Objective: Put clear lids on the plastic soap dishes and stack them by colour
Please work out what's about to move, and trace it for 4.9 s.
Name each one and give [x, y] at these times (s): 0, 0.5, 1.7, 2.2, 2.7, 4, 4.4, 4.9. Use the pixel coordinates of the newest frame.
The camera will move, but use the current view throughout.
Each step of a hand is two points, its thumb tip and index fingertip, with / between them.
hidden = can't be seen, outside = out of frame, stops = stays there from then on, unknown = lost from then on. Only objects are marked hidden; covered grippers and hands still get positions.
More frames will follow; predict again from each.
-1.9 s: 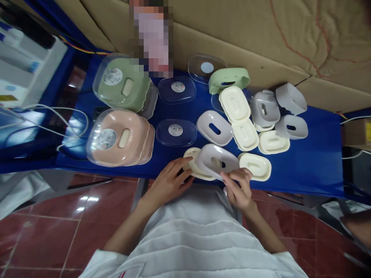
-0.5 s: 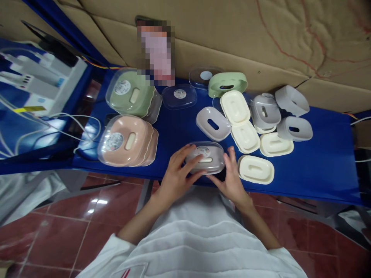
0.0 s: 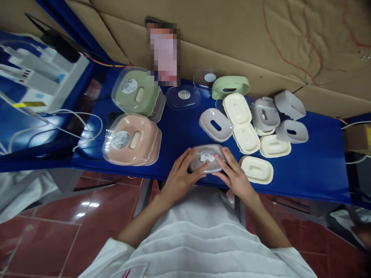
grey slotted soap dish: [206, 159] [197, 158] [185, 162] [183, 139] [183, 106] stops
clear lid with sticker: [206, 158] [202, 157] [197, 156] [189, 136] [181, 105] stops
grey slotted soap dish: [216, 125] [216, 125] [216, 125] [216, 125] [216, 125] [208, 142] [206, 146] [203, 148]
clear lid with sticker: [183, 97] [183, 97] [179, 98] [213, 99] [269, 142] [275, 140] [273, 140] [205, 146]
cream soap dish base: [237, 110] [237, 110] [237, 110] [237, 110] [237, 110] [207, 144] [206, 147] hidden
left hand: [200, 173]/[209, 164] [200, 173]/[201, 159] [190, 175]/[192, 160] [189, 157]/[188, 145] [198, 140]/[208, 122] [201, 157]/[212, 154] [195, 160]/[204, 152] [198, 160]/[195, 135]
right hand: [215, 173]/[216, 156] [220, 167]/[208, 159] [185, 114]/[180, 91] [212, 118]/[216, 90] [263, 146]/[277, 132] [218, 162]/[212, 151] [255, 148]/[268, 128] [205, 162]/[199, 146]

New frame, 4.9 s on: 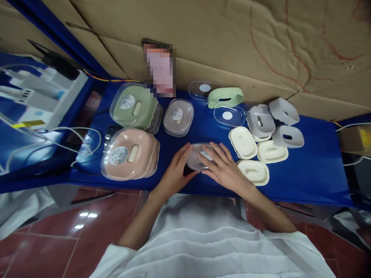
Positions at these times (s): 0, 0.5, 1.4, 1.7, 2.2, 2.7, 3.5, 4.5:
grey slotted soap dish: [201, 158] [201, 159] [172, 111] stops
clear lid with sticker: [203, 156] [202, 158] [172, 108] stops
green slotted soap dish: [225, 97] [225, 97] [225, 97] [225, 97] [225, 97] [224, 99] [206, 168] [201, 169]
clear lid with sticker: [229, 116] [229, 116] [229, 116] [222, 119] [208, 147] [212, 137] stops
cream soap dish base: [243, 143] [243, 143] [243, 143] [243, 143] [243, 143] [243, 143] [242, 143] [202, 168]
left hand: [197, 170]/[193, 146] [196, 171]/[194, 150] [194, 161]/[192, 145] [201, 164]/[206, 151] [200, 163]/[205, 157] [210, 167]/[215, 153] [196, 182]/[203, 177] [197, 187]/[202, 180]
right hand: [204, 171]/[196, 156] [206, 172]/[196, 159] [209, 120]/[192, 112] [222, 147]/[219, 137] [220, 162]/[211, 157] [234, 115]/[232, 100] [225, 169]/[228, 156] [217, 180]/[207, 173]

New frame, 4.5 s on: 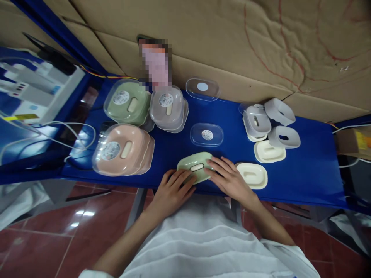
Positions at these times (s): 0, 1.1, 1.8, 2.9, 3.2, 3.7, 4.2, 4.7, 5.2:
green slotted soap dish: [196, 168] [190, 158] [171, 152] stops
clear lid with sticker: [207, 135] [190, 157] [172, 151] stops
grey slotted soap dish: [285, 137] [285, 137] [285, 137] [285, 137] [285, 137] [209, 165] [207, 168] [209, 158] [219, 134]
clear lid with sticker: [202, 88] [202, 88] [202, 88] [202, 88] [202, 88] [202, 88] [214, 132] [209, 156] [220, 133]
cream soap dish base: [253, 175] [253, 175] [253, 175] [235, 177] [216, 178] [217, 173] [209, 177] hidden hidden
left hand: [191, 185]/[196, 179] [185, 172]/[179, 154] [180, 179]/[186, 174] [223, 189]/[229, 180] [198, 186]/[207, 181] [194, 179]/[210, 172] [195, 182]/[205, 176] [201, 170]/[198, 150] [202, 171]/[202, 152]
right hand: [211, 179]/[201, 172] [205, 168]/[189, 163] [203, 133]/[187, 126] [262, 169]/[258, 157] [287, 151]/[287, 144] [216, 182]/[210, 177] [223, 151]/[217, 139] [218, 173]/[210, 159] [217, 151]/[220, 132]

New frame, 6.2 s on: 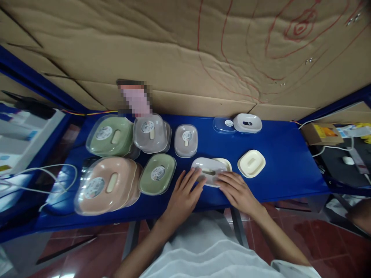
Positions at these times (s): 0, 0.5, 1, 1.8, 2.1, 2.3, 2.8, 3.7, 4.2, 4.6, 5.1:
grey slotted soap dish: [209, 171] [219, 164] [216, 165] [204, 178] [199, 183] [197, 182] [203, 179] [205, 177] [206, 177] [215, 161] [208, 141]
clear lid with sticker: [225, 124] [225, 124] [225, 124] [225, 124] [223, 126] [212, 151] [203, 177] [205, 176] [206, 176] [215, 159] [208, 139]
cream soap dish base: [225, 165] [219, 167] [217, 170] [204, 178] [199, 182] [197, 182] hidden hidden hidden hidden hidden
cream soap dish base: [252, 164] [252, 164] [252, 164] [252, 164] [252, 164] [252, 164] [252, 164] [252, 164] [252, 164] [252, 164] [243, 165]
left hand: [198, 189]/[206, 179] [208, 179]/[215, 168] [210, 180]/[214, 169] [198, 193]/[202, 187] [193, 201]/[198, 194] [189, 199]/[195, 192] [195, 194]/[197, 179] [198, 194]/[199, 177] [196, 192]/[200, 179] [204, 193]/[207, 178] [203, 200]/[208, 188]
right hand: [223, 189]/[214, 184] [234, 175]/[229, 165] [226, 179]/[226, 164] [224, 170]/[217, 158] [220, 145]/[219, 129] [219, 160]/[215, 146] [211, 192]/[203, 182] [216, 188]/[211, 180] [216, 190]/[212, 182] [226, 172]/[221, 161] [236, 159]/[238, 147]

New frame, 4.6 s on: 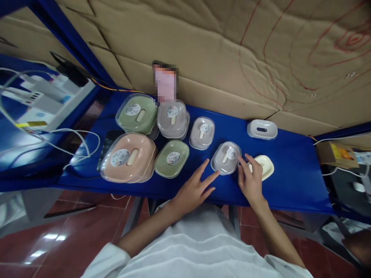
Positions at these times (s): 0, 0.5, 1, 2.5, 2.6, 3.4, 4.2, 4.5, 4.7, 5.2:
grey slotted soap dish: [226, 158] [223, 137] stops
clear lid with sticker: [227, 156] [224, 135] stops
grey slotted soap dish: [262, 129] [262, 129] [261, 129] [211, 172] [211, 172] [212, 172] [209, 174] [209, 175] [209, 174] [210, 170]
clear lid with sticker: hidden hidden hidden [264, 137] [263, 136] [244, 161] [212, 171] stops
cream soap dish base: [263, 167] [255, 166] [214, 172] [211, 172] [211, 172] [212, 172] hidden hidden hidden hidden
left hand: [212, 186]/[218, 172] [210, 192]/[217, 182] [209, 193]/[217, 185] [202, 184]/[211, 178] [202, 184]/[212, 178] [208, 189]/[217, 177] [201, 188]/[207, 173] stops
right hand: [236, 171]/[235, 159] [248, 160]/[253, 149] [263, 139]/[263, 133] [257, 153]/[263, 140] [261, 149]/[269, 137] [238, 178]/[246, 163] [218, 190]/[220, 178] [219, 191]/[219, 180] [219, 190]/[218, 180] [218, 188]/[224, 171]

